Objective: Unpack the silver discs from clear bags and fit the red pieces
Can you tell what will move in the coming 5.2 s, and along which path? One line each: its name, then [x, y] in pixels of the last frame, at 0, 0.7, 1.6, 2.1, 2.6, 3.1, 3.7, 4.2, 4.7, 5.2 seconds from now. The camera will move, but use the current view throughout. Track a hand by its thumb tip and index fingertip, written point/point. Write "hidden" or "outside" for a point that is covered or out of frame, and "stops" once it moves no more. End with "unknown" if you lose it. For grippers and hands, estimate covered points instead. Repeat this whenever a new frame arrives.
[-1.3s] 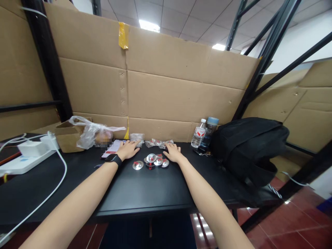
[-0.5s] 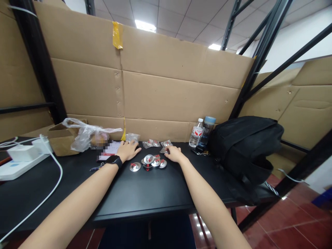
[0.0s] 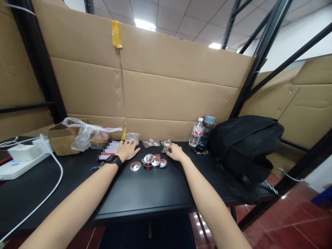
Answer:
small clear plastic bag: [165, 150] [158, 146] [154, 146] [155, 146] [160, 142] [156, 144] [131, 142] [133, 138] stops
small clear plastic bag: [166, 143] hidden hidden hidden hidden hidden [166, 144] [167, 147] [158, 148] [156, 148]
left hand: [140, 148]/[138, 142] [146, 144]/[147, 142] [153, 146]/[155, 146] [151, 142]/[151, 143] [152, 146]/[152, 140] [151, 149]/[153, 150] [133, 146]/[135, 142] [134, 145]/[136, 139] [149, 143]/[151, 142] [153, 147]/[154, 148]
right hand: [167, 153]/[166, 151] [163, 143]/[161, 143] [159, 144]/[157, 143] [159, 144]/[158, 145] [163, 147]/[163, 138] [160, 148]/[161, 140] [167, 148]/[165, 143] [169, 151]/[166, 145] [164, 145]/[162, 145] [160, 146]/[161, 140]

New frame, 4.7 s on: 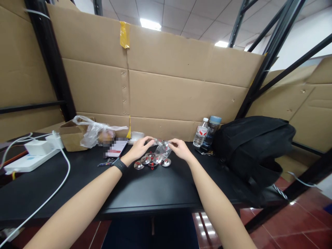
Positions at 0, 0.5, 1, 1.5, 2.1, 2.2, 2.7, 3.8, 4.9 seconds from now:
small clear plastic bag: [162, 147] [160, 147] [161, 142] [147, 134] [138, 136] [138, 136] [137, 136] [137, 136] hidden
small clear plastic bag: [159, 142] [159, 142] [159, 142] [159, 142] [158, 142] [158, 142] [157, 146] [155, 145] [137, 140]
left hand: [153, 142]/[155, 141] [157, 146]/[158, 147] [155, 144]/[155, 139] [145, 140]/[148, 140] [133, 143]/[139, 140] [134, 142]/[140, 139] [155, 146]/[156, 141] [152, 140]/[154, 140] [139, 147]/[140, 142]
right hand: [168, 145]/[166, 144] [164, 145]/[165, 139] [166, 143]/[170, 137] [167, 142]/[168, 139] [160, 146]/[158, 140] [161, 145]/[159, 141] [157, 150]/[160, 146] [159, 146]/[159, 145] [155, 148]/[151, 142]

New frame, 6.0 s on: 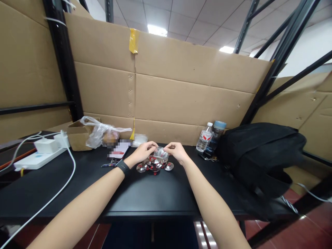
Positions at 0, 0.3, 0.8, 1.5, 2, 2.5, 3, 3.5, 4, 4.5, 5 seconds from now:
small clear plastic bag: [161, 154] [162, 155] [161, 153] [163, 142] [141, 138] [142, 140] [141, 139] [141, 139] [141, 139] [141, 139] hidden
silver disc: hidden hidden hidden hidden hidden [158, 159] [156, 155] [161, 154] [165, 151] [177, 155] [181, 157]
small red piece: hidden hidden hidden hidden hidden hidden hidden [156, 153] [149, 150] hidden hidden
left hand: [157, 148]/[158, 149] [160, 157]/[160, 151] [159, 152]/[159, 152] [160, 156]/[161, 146] [139, 144]/[143, 144] [144, 145]/[144, 145] [158, 154]/[159, 154] [157, 154]/[157, 154] [148, 152]/[149, 150] [153, 155]/[153, 156] [158, 151]/[156, 150]
right hand: [163, 150]/[165, 151] [162, 151]/[165, 150] [164, 147]/[167, 145] [164, 146]/[165, 148] [161, 151]/[161, 151] [156, 165]/[154, 161] [158, 152]/[157, 150] [164, 152]/[161, 151] [167, 150]/[166, 149] [175, 154]/[174, 151] [155, 160]/[156, 153]

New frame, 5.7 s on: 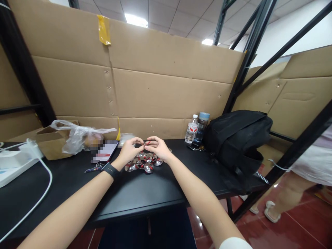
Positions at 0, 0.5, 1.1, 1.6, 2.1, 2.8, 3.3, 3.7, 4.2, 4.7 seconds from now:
silver disc: [148, 143] [167, 148] hidden hidden hidden hidden hidden hidden hidden hidden
silver disc: hidden hidden [145, 155] [154, 143] [167, 151] [168, 151] hidden hidden hidden hidden
silver disc: hidden hidden hidden hidden hidden [148, 151] [149, 145] [164, 146] [167, 150] [168, 150]
small red piece: [144, 143] [132, 153] hidden hidden hidden hidden hidden hidden hidden hidden
small red piece: hidden hidden hidden [140, 146] [135, 152] hidden hidden hidden hidden hidden
small red piece: hidden hidden hidden hidden hidden [144, 150] [145, 145] [133, 151] hidden hidden
left hand: [145, 145]/[143, 145] [132, 151]/[134, 151] [145, 154]/[145, 155] [137, 147]/[137, 147] [135, 154]/[137, 154] [144, 150]/[145, 150] [145, 148]/[143, 145] [131, 151]/[132, 150] [143, 157]/[143, 159] [146, 146]/[147, 146]
right hand: [144, 147]/[148, 140] [167, 152]/[167, 148] [156, 151]/[155, 144] [152, 149]/[153, 141] [165, 154]/[165, 149] [143, 160]/[142, 150] [145, 151]/[147, 142] [162, 151]/[162, 144] [166, 152]/[165, 149] [144, 153]/[144, 143]

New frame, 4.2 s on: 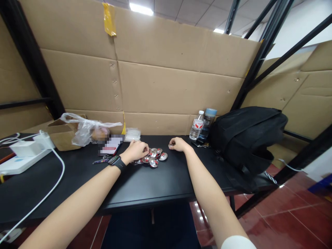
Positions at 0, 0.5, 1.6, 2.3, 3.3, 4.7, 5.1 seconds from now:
silver disc: hidden [153, 141] [151, 138] [171, 145] hidden hidden hidden
silver disc: hidden hidden hidden [144, 150] [154, 140] [169, 145] [173, 146]
small red piece: hidden hidden hidden hidden [150, 139] [137, 147] [138, 148]
left hand: [148, 152]/[148, 154] [151, 141]/[152, 141] [148, 140]/[148, 140] [143, 148]/[149, 149] [148, 144]/[151, 137] [138, 147]/[137, 147] [140, 146]/[140, 147]
right hand: [170, 148]/[169, 145] [149, 148]/[149, 138] [149, 139]/[149, 136] [170, 150]/[170, 145] [151, 146]/[153, 138] [166, 147]/[164, 143] [153, 152]/[151, 152]

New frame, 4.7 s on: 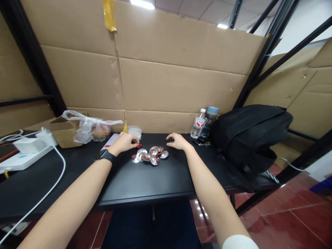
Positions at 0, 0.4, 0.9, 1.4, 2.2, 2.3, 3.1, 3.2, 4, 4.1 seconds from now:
silver disc: [154, 150] [154, 150] [155, 140] [155, 140] [171, 144] [172, 144] hidden hidden hidden hidden
silver disc: hidden hidden hidden hidden [154, 150] [154, 150] [153, 149] [153, 148] [172, 141] [173, 143]
small red piece: hidden hidden [152, 138] [151, 141] [139, 145] [140, 145] hidden hidden hidden hidden
left hand: [139, 145]/[139, 145] [141, 144]/[141, 145] [152, 140]/[151, 140] [150, 141]/[149, 141] [140, 142]/[139, 144] [141, 142]/[141, 144] [152, 148]/[151, 150] [151, 147]/[152, 148] [137, 141]/[139, 141] [138, 142]/[139, 143]
right hand: [167, 146]/[166, 141] [154, 150]/[152, 150] [152, 138]/[154, 139] [153, 145]/[155, 139] [171, 145]/[171, 144] [171, 144]/[172, 144] [165, 142]/[163, 140] [162, 143]/[160, 140] [171, 145]/[169, 140] [173, 147]/[172, 142]

